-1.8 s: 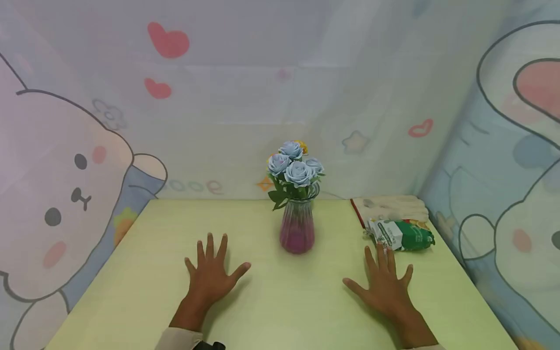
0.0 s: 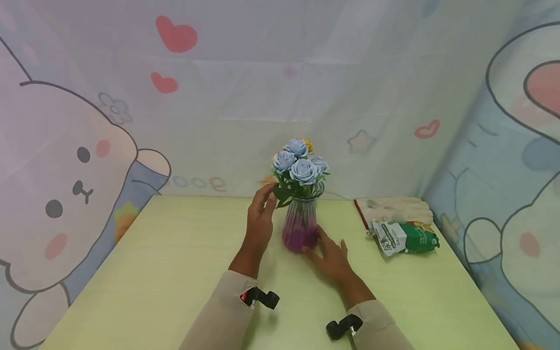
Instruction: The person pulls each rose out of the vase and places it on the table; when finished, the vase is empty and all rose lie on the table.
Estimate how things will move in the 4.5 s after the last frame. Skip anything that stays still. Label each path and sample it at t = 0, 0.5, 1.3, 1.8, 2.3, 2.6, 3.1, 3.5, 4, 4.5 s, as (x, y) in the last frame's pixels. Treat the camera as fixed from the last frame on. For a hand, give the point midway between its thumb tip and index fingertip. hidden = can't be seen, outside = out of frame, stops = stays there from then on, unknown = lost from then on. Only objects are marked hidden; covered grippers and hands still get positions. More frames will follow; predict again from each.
light blue rose: (283, 160) (285, 162) (279, 167) (257, 156) (246, 157) (245, 153) (239, 154) (230, 159) (210, 161) (193, 178)
left hand: (275, 188) (286, 186) (285, 179) (273, 171) (267, 168) (266, 180) (279, 182) (276, 180) (262, 177) (240, 179)

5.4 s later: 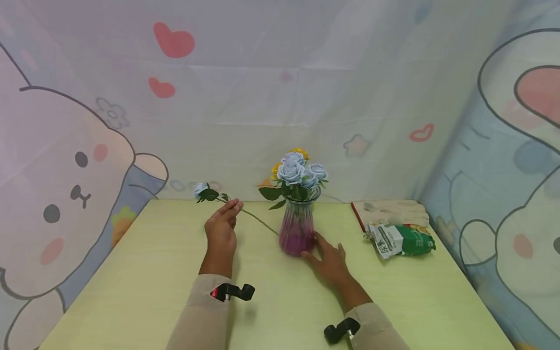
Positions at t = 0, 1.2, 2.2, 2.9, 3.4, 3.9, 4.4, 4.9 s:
light blue rose: (202, 191) (258, 208) (269, 214) stops
light blue rose: (291, 171) (291, 171) (291, 171) (291, 171) (291, 171) (291, 171) (289, 172) (265, 160)
left hand: (239, 199) (268, 236) (271, 239) (267, 225) (274, 208) (286, 196) (287, 191) (274, 185)

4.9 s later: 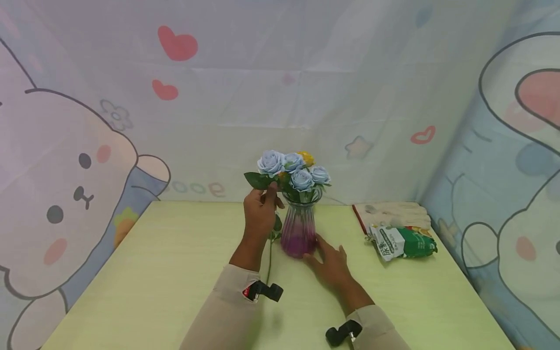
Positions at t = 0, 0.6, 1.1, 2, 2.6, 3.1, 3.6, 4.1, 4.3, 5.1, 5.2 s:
light blue rose: (271, 162) (256, 149) (252, 150) (198, 154) (176, 170) (223, 175) (248, 202) (255, 209) (256, 213) hidden hidden
left hand: (277, 187) (272, 181) (276, 190) (256, 179) (226, 184) (245, 206) (253, 232) (255, 238) (256, 241) (268, 214) (274, 211)

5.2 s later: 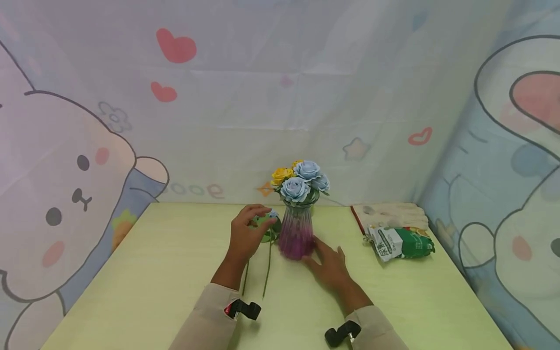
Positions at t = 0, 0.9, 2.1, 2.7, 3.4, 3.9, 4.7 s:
light blue rose: (296, 190) (296, 190) (263, 179) (245, 170) (240, 165) (203, 177) (179, 209)
left hand: (273, 212) (294, 198) (269, 180) (258, 174) (276, 186) (253, 182) (222, 195)

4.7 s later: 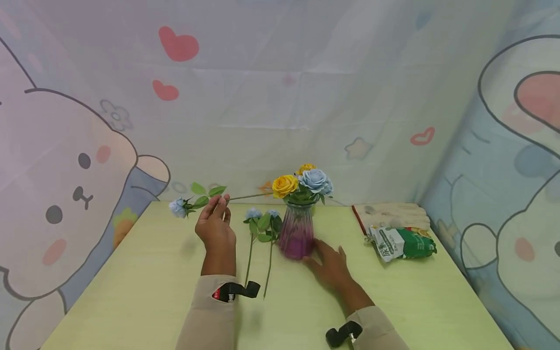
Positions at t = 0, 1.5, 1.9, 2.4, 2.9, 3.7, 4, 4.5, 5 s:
light blue rose: (179, 208) (238, 218) stops
yellow rose: (284, 186) (284, 186) (284, 186) (284, 186) (284, 186) (283, 185) (269, 174) (252, 165) (249, 163)
left hand: (223, 194) (237, 236) (236, 234) (253, 218) (275, 199) (283, 187) (273, 179) (255, 167) (263, 178)

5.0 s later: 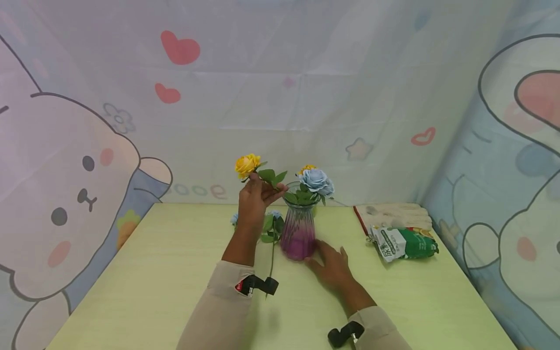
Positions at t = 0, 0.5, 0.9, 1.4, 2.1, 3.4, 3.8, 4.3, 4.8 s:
yellow rose: (248, 165) (244, 163) (231, 167) (201, 177) (184, 199) (223, 210) (223, 214) stops
left hand: (264, 179) (276, 187) (272, 184) (250, 182) (228, 193) (225, 233) (223, 234) (223, 235) (238, 222)

